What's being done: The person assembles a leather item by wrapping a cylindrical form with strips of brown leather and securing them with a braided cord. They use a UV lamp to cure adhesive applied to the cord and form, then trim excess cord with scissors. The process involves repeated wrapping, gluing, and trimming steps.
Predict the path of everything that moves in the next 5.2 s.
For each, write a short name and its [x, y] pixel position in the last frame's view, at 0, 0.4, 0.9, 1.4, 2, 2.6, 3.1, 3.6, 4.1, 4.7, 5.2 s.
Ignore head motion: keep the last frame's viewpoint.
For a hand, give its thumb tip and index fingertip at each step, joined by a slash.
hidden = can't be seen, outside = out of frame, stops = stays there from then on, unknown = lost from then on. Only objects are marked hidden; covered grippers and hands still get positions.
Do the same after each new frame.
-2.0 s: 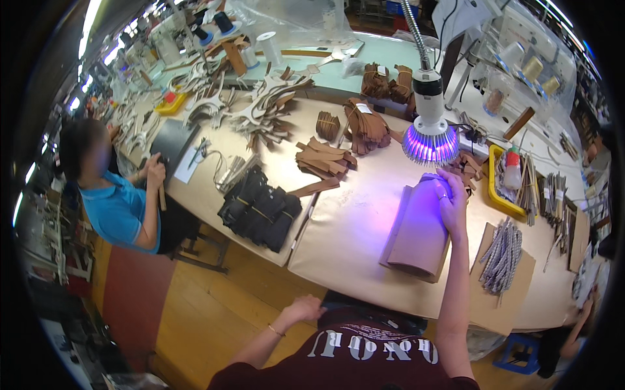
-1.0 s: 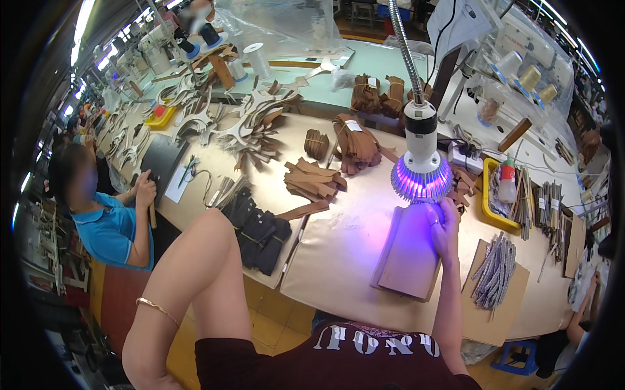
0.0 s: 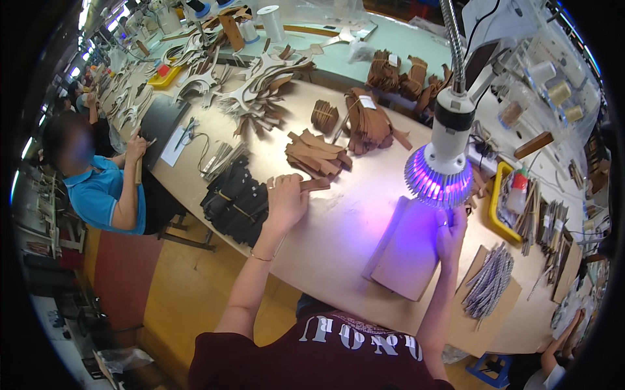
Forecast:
brown leather strip: [311, 185] [312, 190] [344, 235] [363, 228] stops
bundle of black strips: [258, 224] [258, 224] [258, 224] [279, 229] [265, 217] stops
large labelled bundle of brown strips: [368, 121] [368, 121] [368, 121] [368, 121] [368, 121] [364, 108] [368, 110] [364, 112] [368, 115] [373, 123] [373, 123]
small stack of brown leather strips: hidden hidden hidden hidden hidden hidden hidden [354, 138] [324, 190] [359, 222] [356, 217]
left hand: [305, 189]/[301, 178] [306, 195]/[306, 192] [357, 228]/[357, 223] [314, 254]/[309, 225] [318, 207]/[310, 188] [352, 119]/[347, 112] [367, 126]/[354, 117] [358, 120]/[358, 126] [327, 192]/[338, 171] [314, 224]/[307, 202] [349, 239]/[344, 212]
right hand: [438, 212]/[442, 200] [436, 210]/[441, 197] [437, 209]/[442, 200] [445, 205]/[448, 191] [444, 205]/[446, 197] [354, 122]/[383, 98] [369, 126]/[383, 103] [366, 132]/[378, 102] [358, 131]/[375, 107] [465, 310]/[473, 297] [411, 304]/[413, 306]

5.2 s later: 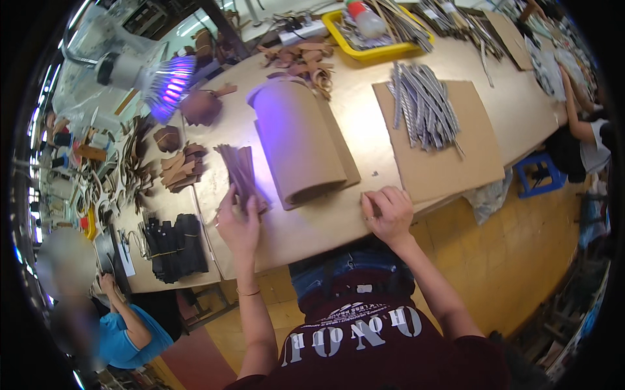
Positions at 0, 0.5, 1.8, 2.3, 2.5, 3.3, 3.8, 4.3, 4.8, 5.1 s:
brown leather strip: [249, 175] [249, 175] [249, 175] [249, 175] [246, 161] [237, 185] hidden hidden hidden hidden
small stack of brown leather strips: [237, 178] [215, 177] stops
brown leather strip: hidden hidden hidden hidden hidden hidden [171, 200] [246, 161] [278, 126] [285, 126]
left hand: [254, 200]/[231, 184] [218, 233]/[203, 226] [233, 234]/[215, 228] [250, 181]/[236, 172] [255, 169]/[243, 161] [211, 179]/[215, 180] [143, 200]/[144, 194] [242, 156]/[228, 142] [252, 142]/[251, 141] [261, 141]/[259, 141]
right hand: [366, 198]/[370, 197] [363, 197]/[367, 199] [371, 149]/[371, 147] [260, 170]/[263, 165] [261, 172]/[264, 166] [250, 206]/[233, 169] [247, 235]/[227, 190] [298, 189]/[284, 146] [330, 118]/[337, 125] [335, 110]/[343, 119]

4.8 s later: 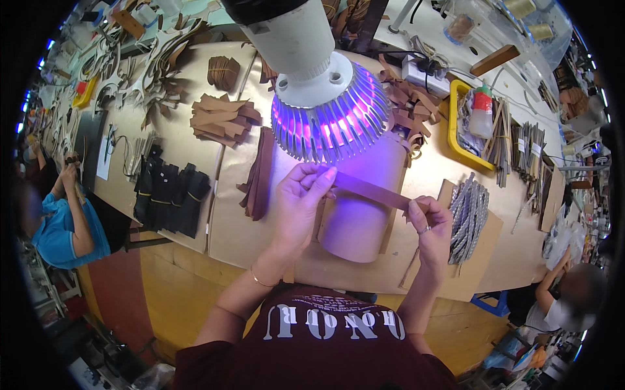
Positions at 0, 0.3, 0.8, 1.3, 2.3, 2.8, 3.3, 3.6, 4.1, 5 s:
brown leather strip: hidden hidden [287, 268] [287, 265] [315, 268] [324, 252] [284, 238] [299, 249] stops
brown leather strip: hidden hidden hidden hidden hidden hidden [369, 271] [424, 269] [356, 242] [383, 167]
left hand: [330, 172]/[326, 167] [336, 176]/[332, 170] [317, 173]/[306, 157] [299, 219]/[296, 210] [315, 259]/[316, 251] [322, 247]/[327, 241] [228, 197]/[239, 196] [262, 228]/[269, 210] [357, 250]/[358, 235] [345, 157]/[340, 154]
right hand: [408, 204]/[406, 210] [415, 198]/[414, 209] [407, 202]/[408, 198] [400, 231]/[402, 228] [326, 267]/[333, 252] [335, 251]/[343, 247] [476, 283]/[470, 273] [444, 261]/[441, 250] [371, 243]/[365, 226] [403, 166]/[415, 150]

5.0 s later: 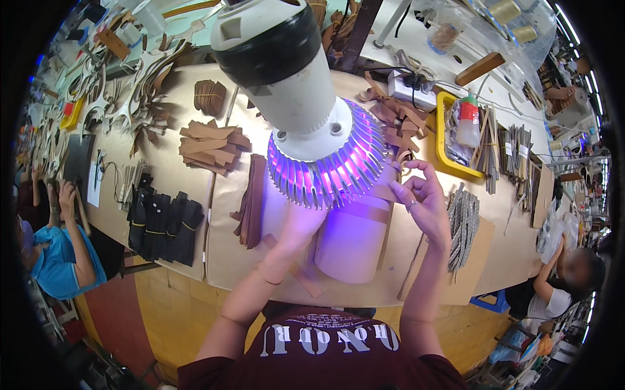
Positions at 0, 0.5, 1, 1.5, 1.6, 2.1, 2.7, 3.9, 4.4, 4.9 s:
brown leather strip: [298, 273] [298, 273] [298, 273] [298, 273] [298, 273] [298, 273] [293, 264] [257, 255] [290, 239] [290, 239]
brown leather strip: hidden hidden hidden hidden hidden hidden hidden [125, 284] [337, 311] [360, 236]
left hand: [336, 180]/[331, 177] [277, 222]/[283, 209] [329, 201]/[329, 195] [327, 196]/[327, 194] [322, 199]/[323, 194] [327, 215]/[336, 203] [270, 243]/[266, 235] [93, 306]/[91, 283] [313, 308]/[315, 307] [324, 230]/[330, 228]
right hand: [394, 185]/[405, 167] [425, 203]/[423, 198] [382, 214]/[389, 203] [384, 215]/[390, 203] [384, 215]/[388, 204] [381, 214]/[384, 202] [376, 234]/[382, 228] [277, 274]/[274, 252] [362, 308]/[350, 302] [388, 235]/[388, 242]

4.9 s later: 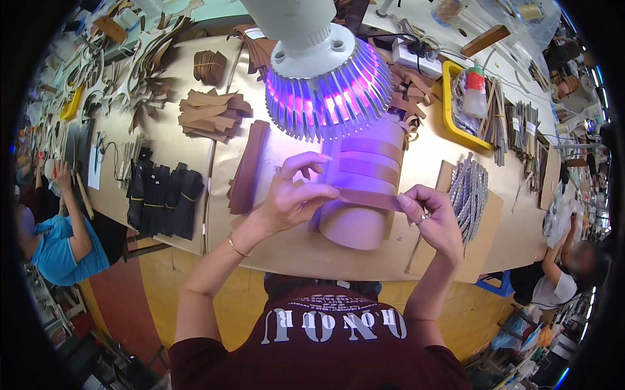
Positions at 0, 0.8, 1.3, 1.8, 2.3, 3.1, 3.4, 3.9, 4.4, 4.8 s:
brown leather strip: [291, 196] [291, 196] [295, 197] [250, 215] [283, 217] [273, 212] [277, 212] [283, 213] stops
brown leather strip: hidden hidden hidden hidden hidden [99, 260] [276, 247] [362, 235] [354, 221] [360, 218]
left hand: [329, 195]/[335, 192] [308, 189]/[314, 171] [300, 194]/[296, 183] [301, 200]/[302, 192] [277, 216]/[277, 210] [66, 262]/[67, 246] [239, 239]/[243, 232] [318, 221]/[322, 203] [314, 213]/[304, 203] [284, 207]/[280, 201]
right hand: [397, 199]/[396, 208] [405, 197]/[406, 192] [401, 202]/[407, 192] [377, 219]/[385, 206] [312, 240]/[321, 209] [282, 239]/[280, 210] [283, 268]/[286, 214] [369, 257]/[372, 255] [379, 227]/[385, 232] [400, 220]/[406, 214]

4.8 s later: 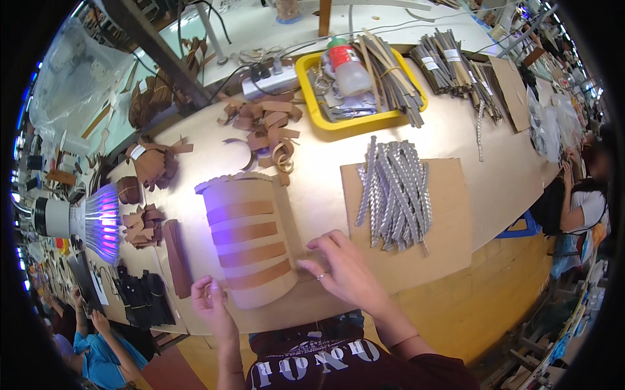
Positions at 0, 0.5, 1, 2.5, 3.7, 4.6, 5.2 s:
silver braided cord: hidden hidden [409, 183] [249, 298] [277, 296] [290, 296] [297, 296]
left hand: [212, 281]/[208, 277] [177, 281]/[174, 274] [174, 281]/[171, 274] [251, 308]/[268, 308] [319, 325]/[307, 300] [318, 321]/[309, 301] [316, 321]/[296, 296]
right hand: [301, 260]/[314, 248] [396, 194]/[405, 187] [415, 193]/[422, 192] [266, 293]/[246, 285] [309, 307]/[318, 304] [317, 305]/[324, 304] [322, 299]/[328, 300]

